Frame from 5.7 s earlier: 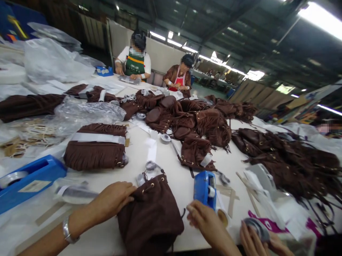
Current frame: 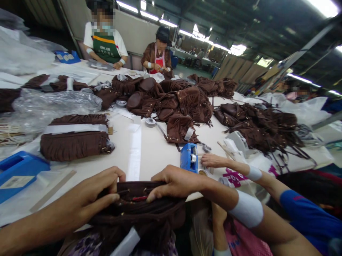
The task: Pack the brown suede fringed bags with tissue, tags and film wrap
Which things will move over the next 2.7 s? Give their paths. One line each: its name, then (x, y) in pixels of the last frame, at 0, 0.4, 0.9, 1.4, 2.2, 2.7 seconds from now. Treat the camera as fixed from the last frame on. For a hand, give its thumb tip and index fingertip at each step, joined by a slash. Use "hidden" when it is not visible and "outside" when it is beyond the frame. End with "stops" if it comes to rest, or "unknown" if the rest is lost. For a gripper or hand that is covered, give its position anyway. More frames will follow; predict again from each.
brown suede fringed bag: (138, 213) (148, 204) (144, 195) (145, 200) (144, 194) (148, 191)
left hand: (119, 193)/(114, 197) (117, 212)/(130, 201) (126, 198)/(140, 190) (120, 199)/(137, 186) (132, 196)/(134, 195) (138, 205)/(152, 192)
right hand: (151, 204)/(152, 200) (158, 179)/(162, 180) (129, 215)/(140, 195) (141, 209)/(148, 200) (169, 196)/(151, 190) (160, 189)/(159, 190)

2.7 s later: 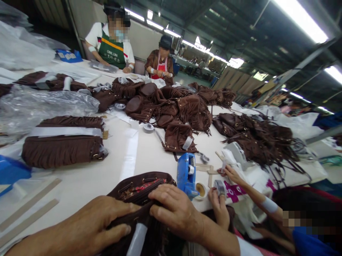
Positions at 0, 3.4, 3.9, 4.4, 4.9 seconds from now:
brown suede fringed bag: (140, 213) (127, 222) (135, 218) (137, 216) (138, 219)
right hand: (154, 211)/(153, 212) (150, 242)/(152, 242) (163, 218)/(162, 203) (170, 197)/(170, 190) (165, 198)/(160, 189)

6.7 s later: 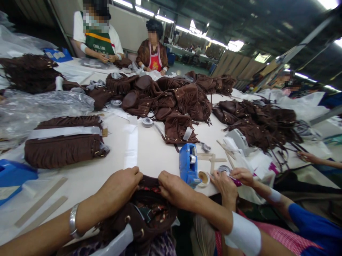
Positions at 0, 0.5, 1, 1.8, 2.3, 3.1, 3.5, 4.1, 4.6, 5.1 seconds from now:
brown suede fringed bag: (140, 213) (140, 214) (141, 214) (134, 212) (136, 211) (140, 208) (137, 205) (129, 201) (123, 180) (123, 175)
left hand: (136, 184)/(140, 184) (136, 182)/(135, 186) (134, 181)/(134, 186) (128, 181)/(126, 184) (119, 179)/(117, 182) (116, 186)/(123, 178) (108, 184)/(113, 187) (115, 179)/(121, 179) (111, 157)/(109, 158) (102, 199)/(95, 181)
right hand: (163, 189)/(160, 189) (165, 189)/(167, 188) (166, 190)/(168, 189) (154, 226)/(149, 200) (168, 221)/(166, 223) (136, 189)/(137, 180) (143, 177)/(143, 176) (148, 177)/(150, 178) (137, 153)/(139, 153) (144, 198)/(151, 169)

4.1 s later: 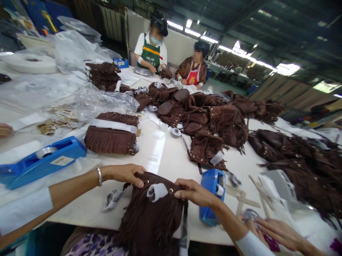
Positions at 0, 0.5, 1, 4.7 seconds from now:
brown suede fringed bag: (152, 213) (147, 186) (149, 181) (151, 178)
left hand: (145, 184)/(147, 185) (143, 159)/(140, 158) (127, 197)/(124, 176) (136, 172)/(136, 173)
right hand: (175, 196)/(175, 195) (165, 162)/(166, 163) (164, 214)/(177, 186) (173, 179)/(175, 177)

